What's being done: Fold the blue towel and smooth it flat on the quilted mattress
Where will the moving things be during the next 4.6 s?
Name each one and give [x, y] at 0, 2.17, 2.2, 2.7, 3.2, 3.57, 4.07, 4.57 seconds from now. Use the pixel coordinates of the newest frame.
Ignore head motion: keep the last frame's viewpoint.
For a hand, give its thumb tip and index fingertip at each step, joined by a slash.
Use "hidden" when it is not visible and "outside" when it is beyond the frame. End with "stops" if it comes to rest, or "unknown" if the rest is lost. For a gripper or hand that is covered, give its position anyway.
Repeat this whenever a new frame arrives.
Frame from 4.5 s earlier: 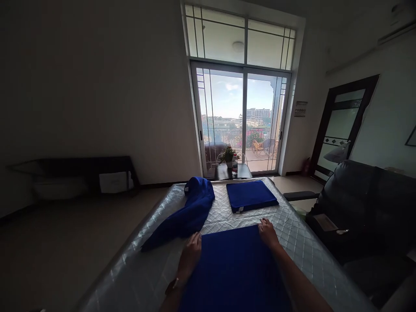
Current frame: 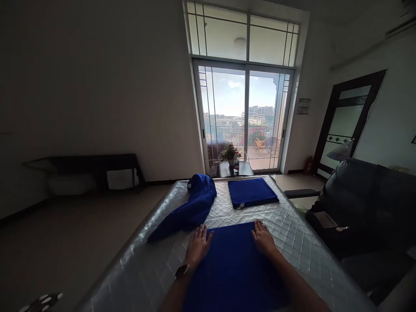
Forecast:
right hand: [252, 232]/[255, 222] [255, 237]/[258, 226] [255, 238]/[258, 226] [259, 256]/[259, 241] [258, 253]/[261, 239] [262, 276]/[264, 256] [264, 281]/[267, 260] [261, 263]/[262, 247]

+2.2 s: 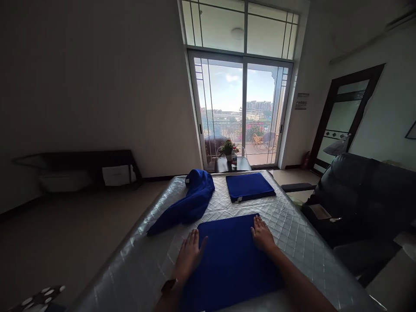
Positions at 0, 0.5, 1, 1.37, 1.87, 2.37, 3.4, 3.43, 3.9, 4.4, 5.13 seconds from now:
left hand: [204, 238]/[197, 230] [258, 245]/[254, 230] [205, 264]/[200, 248] [232, 264]/[230, 245] [229, 272]/[225, 252] [220, 269]/[214, 248] unknown
right hand: [252, 228]/[255, 217] [256, 245]/[256, 231] [255, 242]/[258, 229] [258, 262]/[260, 244] [260, 267]/[263, 248] [257, 251]/[259, 237] [255, 249]/[256, 235] [255, 253]/[257, 238] [260, 268]/[261, 250] [253, 242]/[255, 230] [252, 231]/[254, 220]

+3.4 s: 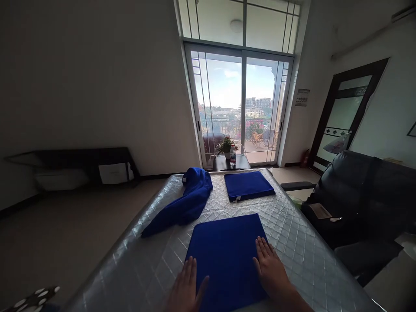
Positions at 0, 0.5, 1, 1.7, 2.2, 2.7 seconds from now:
left hand: [212, 276]/[206, 256] [249, 270]/[244, 248] [200, 275]/[194, 259] [230, 237]/[224, 226] [209, 238]/[198, 228] [251, 226]/[247, 217]
right hand: [254, 256]/[256, 239] [259, 272]/[260, 252] [252, 244]/[254, 231] [251, 232]/[254, 221] [248, 222]/[250, 213] [249, 224]/[250, 213]

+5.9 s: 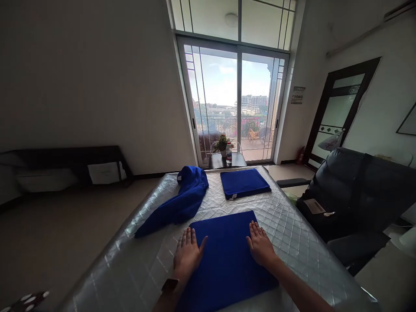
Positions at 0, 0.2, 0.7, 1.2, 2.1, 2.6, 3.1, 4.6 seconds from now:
left hand: [207, 236]/[194, 229] [238, 238]/[229, 226] [217, 251]/[211, 236] [218, 257]/[208, 241] unknown
right hand: [248, 236]/[249, 223] [249, 241]/[250, 226] [249, 239]/[250, 225] [253, 259]/[254, 241] [256, 266]/[256, 247] [255, 274]/[256, 252] [252, 257]/[253, 240] [244, 220]/[247, 210]

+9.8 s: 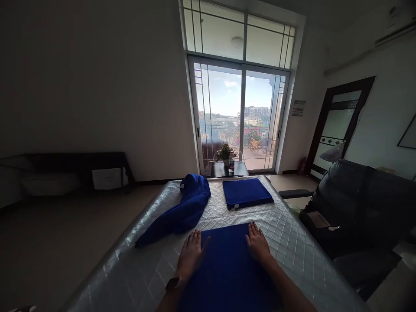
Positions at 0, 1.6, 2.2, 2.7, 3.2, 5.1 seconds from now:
right hand: [247, 236]/[249, 225] [249, 252]/[251, 237] [249, 251]/[251, 237] [251, 268]/[253, 250] [252, 266]/[253, 249] [249, 255]/[253, 240]

